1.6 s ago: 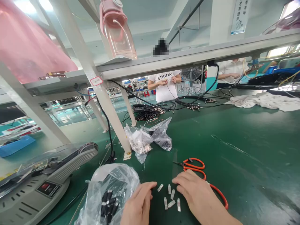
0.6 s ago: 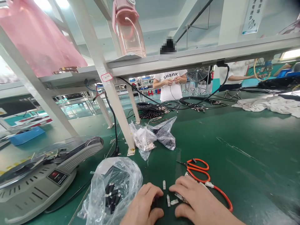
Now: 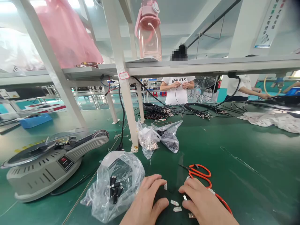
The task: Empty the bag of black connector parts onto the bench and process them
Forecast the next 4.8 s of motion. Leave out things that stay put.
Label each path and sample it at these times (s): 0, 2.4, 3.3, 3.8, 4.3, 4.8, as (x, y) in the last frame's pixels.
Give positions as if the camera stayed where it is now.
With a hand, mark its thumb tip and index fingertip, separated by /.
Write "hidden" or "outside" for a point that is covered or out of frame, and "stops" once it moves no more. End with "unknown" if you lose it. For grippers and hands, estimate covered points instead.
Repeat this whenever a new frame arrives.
bunch of small silver connectors: (179, 204) (211, 176) hidden hidden (206, 187) (209, 184)
left hand: (164, 200)/(169, 186) (193, 165)/(197, 173) (182, 182)/(188, 185) unknown
right hand: (191, 201)/(179, 197) (209, 158)/(203, 165) (207, 177)/(212, 184) (202, 164)/(203, 177) (199, 165)/(196, 178) (202, 165)/(199, 174)

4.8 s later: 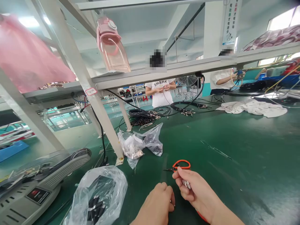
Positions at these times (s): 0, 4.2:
red cutters with white-taped handles: (202, 216) (200, 207)
left hand: (166, 209)/(176, 207) outside/(179, 199)
right hand: (177, 167)/(175, 177) (202, 202)/(193, 194)

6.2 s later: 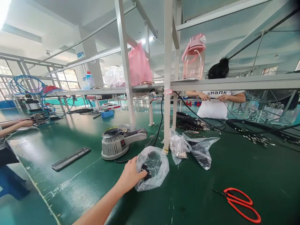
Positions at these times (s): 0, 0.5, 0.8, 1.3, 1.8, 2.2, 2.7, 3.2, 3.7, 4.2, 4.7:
clear plastic bag with blue label: (152, 167) (172, 150) (173, 159) (174, 176) (177, 176) (178, 173) (179, 173) (179, 166) (183, 169) (182, 169) (178, 164)
pile of black connector parts: (147, 171) (155, 175) (160, 178) (170, 183) (175, 179) (177, 177) (178, 181) (178, 177) (175, 173) stops
left hand: (144, 167)/(140, 158) (158, 146)/(163, 145) unknown

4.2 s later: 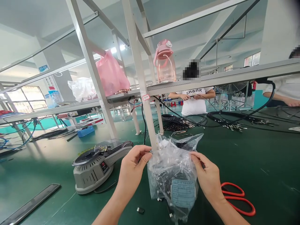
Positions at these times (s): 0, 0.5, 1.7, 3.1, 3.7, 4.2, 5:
clear plastic bag with blue label: (173, 181) (168, 177) (153, 179) (144, 149) stops
pile of black connector parts: (164, 198) (164, 198) (164, 198) (164, 198) (174, 186) (200, 199) hidden
red-handled scissors: (235, 197) (235, 197) (235, 197) (235, 197) (226, 193) (226, 189) (238, 182)
left hand: (148, 153)/(150, 150) (173, 187)/(169, 164) (149, 178)/(152, 173) (135, 211)/(143, 196) (172, 176)/(171, 167) (194, 194)/(199, 193) (197, 188)/(207, 195)
right hand: (193, 155)/(190, 153) (168, 175)/(164, 173) (159, 208)/(151, 198) (185, 169)/(182, 170) (225, 185)/(220, 188) (234, 190)/(221, 188) (263, 190)/(250, 183)

